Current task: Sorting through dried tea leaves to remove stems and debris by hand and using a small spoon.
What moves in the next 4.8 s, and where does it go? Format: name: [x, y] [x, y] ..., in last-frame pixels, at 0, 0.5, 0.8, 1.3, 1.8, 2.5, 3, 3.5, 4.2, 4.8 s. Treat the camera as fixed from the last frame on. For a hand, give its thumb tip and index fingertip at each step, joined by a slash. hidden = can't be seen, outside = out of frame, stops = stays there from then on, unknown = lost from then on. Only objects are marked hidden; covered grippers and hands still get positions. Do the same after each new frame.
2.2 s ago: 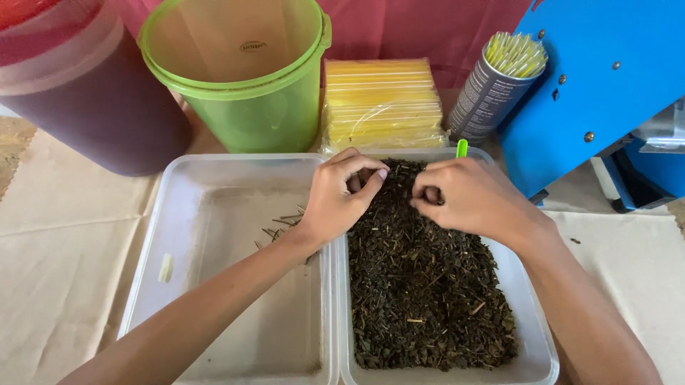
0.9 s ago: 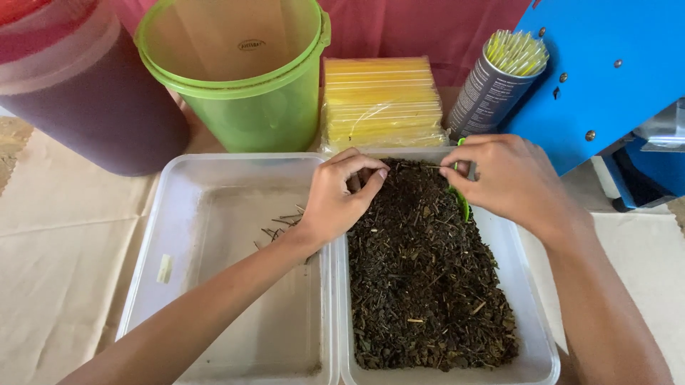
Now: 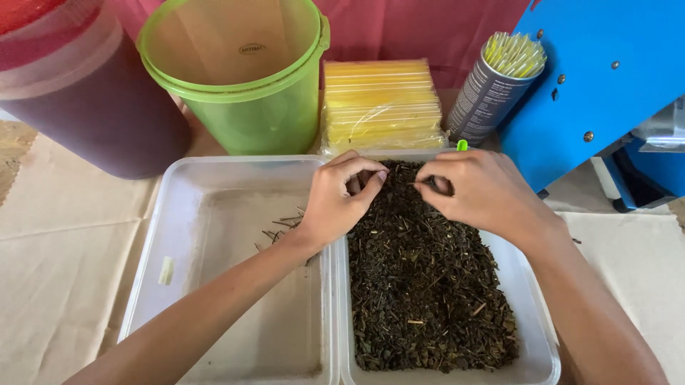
right hand: [424, 185]/[423, 184] [431, 208]/[427, 194] [429, 211]/[429, 209] [418, 191]/[409, 187] [393, 237]/[401, 188] [420, 183]/[407, 173] [425, 185]/[410, 182] [424, 181]/[404, 166] [416, 210]/[412, 208] [428, 177]/[428, 177]

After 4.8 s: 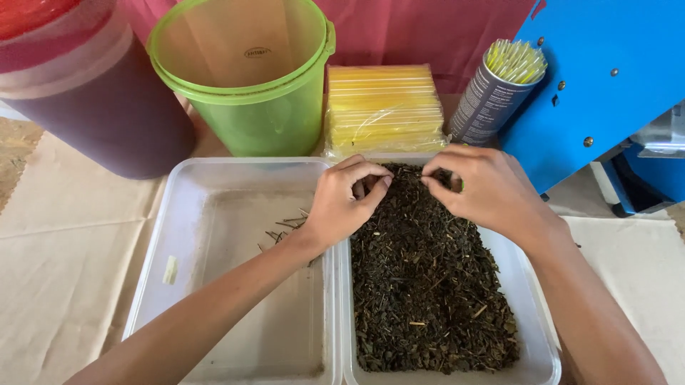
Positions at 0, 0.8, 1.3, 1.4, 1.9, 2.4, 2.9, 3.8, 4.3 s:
small bunch of tea stems: [387, 176] [397, 183] [397, 189] [397, 187] [398, 187] [399, 184] [395, 180] [397, 175] [393, 169]
left hand: [387, 178]/[391, 174] [396, 185]/[403, 177] [393, 191]/[403, 181] [394, 190]/[400, 167] [395, 191]/[403, 181] [395, 186]/[400, 180] [395, 188]/[402, 181] [391, 180]/[395, 177] [386, 175]/[391, 174]
right hand: [431, 181]/[432, 181] [417, 192]/[408, 187] [414, 192]/[406, 186] [414, 194]/[407, 189] [412, 186]/[402, 187] [414, 186]/[406, 184] [415, 183]/[402, 186] [423, 204]/[414, 188] [411, 191]/[405, 185]

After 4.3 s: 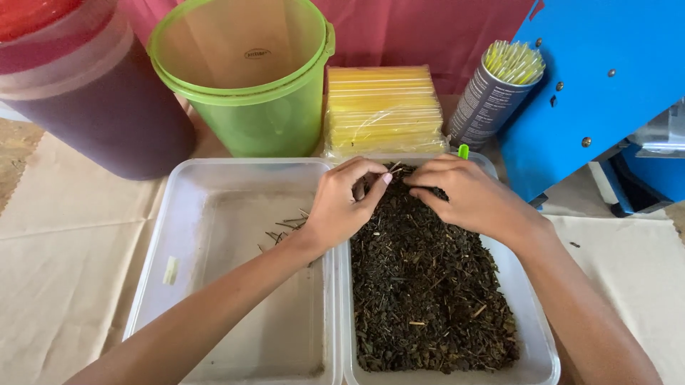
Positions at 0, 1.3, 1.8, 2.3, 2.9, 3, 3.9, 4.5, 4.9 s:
right hand: [410, 192]/[405, 185] [435, 178]/[429, 176] [442, 187]/[440, 191] [442, 181]/[438, 185] [417, 184]/[416, 183] [416, 183]/[416, 182] [433, 177]/[424, 168] [419, 195]/[416, 197] [446, 181]/[469, 192]

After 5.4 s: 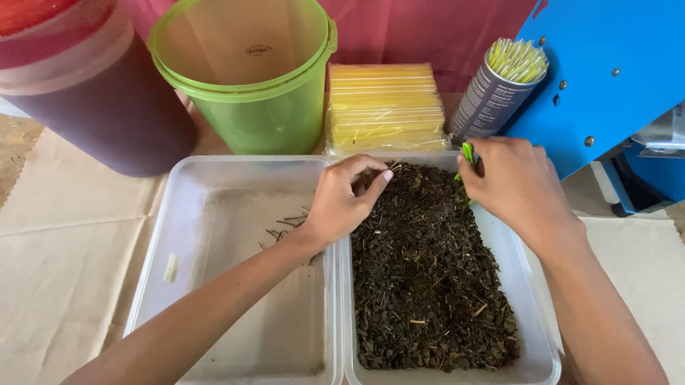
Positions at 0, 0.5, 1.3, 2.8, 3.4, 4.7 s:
small green plastic spoon: [466, 163] [474, 161] [468, 175] [452, 198] [442, 194] [429, 186]
left hand: [389, 174]/[391, 171] [389, 173]/[390, 170] [386, 175]/[391, 172] [386, 176]/[392, 176] [387, 176]/[393, 177] [378, 164]/[383, 162]
right hand: [464, 160]/[483, 173] [481, 164]/[499, 183] [469, 164]/[482, 190] [457, 203]/[441, 186] [443, 205]/[416, 178] [451, 191]/[437, 184]

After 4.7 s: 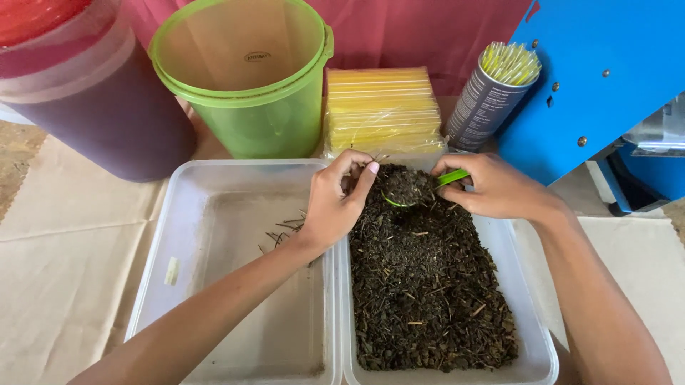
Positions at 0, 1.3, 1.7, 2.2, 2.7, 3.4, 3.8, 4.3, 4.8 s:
small green plastic spoon: [424, 187] [415, 179] [421, 173] [414, 267] [423, 345] [403, 330] [400, 295] [414, 262] [429, 230]
right hand: [446, 192]/[432, 185] [437, 182]/[420, 184] [442, 168]/[425, 167] [438, 270]/[442, 278] [433, 345]/[438, 340] [418, 331]/[427, 331] [414, 294]/[428, 299] [429, 270]/[425, 265] [444, 244]/[443, 248]

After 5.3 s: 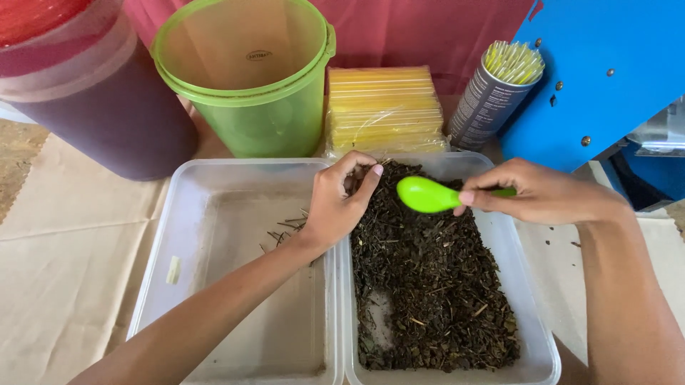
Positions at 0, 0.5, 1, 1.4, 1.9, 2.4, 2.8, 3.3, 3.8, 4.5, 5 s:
small green plastic spoon: [441, 197] [473, 285] [448, 267] [438, 245] [422, 207] [452, 230] [462, 174] [448, 219] [473, 170] [436, 169] hidden
small bunch of tea stems: [381, 163] [382, 163] [383, 163] [382, 163] [380, 162] [380, 162] [381, 163] [381, 162] [382, 163] [383, 163] [397, 178]
left hand: [381, 170]/[383, 170] [382, 170]/[383, 171] [383, 170]/[384, 171] [382, 170]/[383, 171] [379, 169]/[380, 171] [379, 169]/[380, 171] [380, 169]/[381, 172] [380, 169]/[382, 168] [382, 171]/[384, 170] [381, 171]/[385, 168] [393, 180]/[397, 178]
right hand: [464, 202]/[447, 218] [475, 281]/[483, 283] [453, 261]/[453, 258] [446, 242]/[448, 241] [434, 206]/[428, 205] [462, 225]/[458, 239] [467, 173]/[477, 181] [445, 218]/[461, 239] [491, 163]/[486, 152] [436, 180]/[429, 125] [413, 190]/[410, 180]

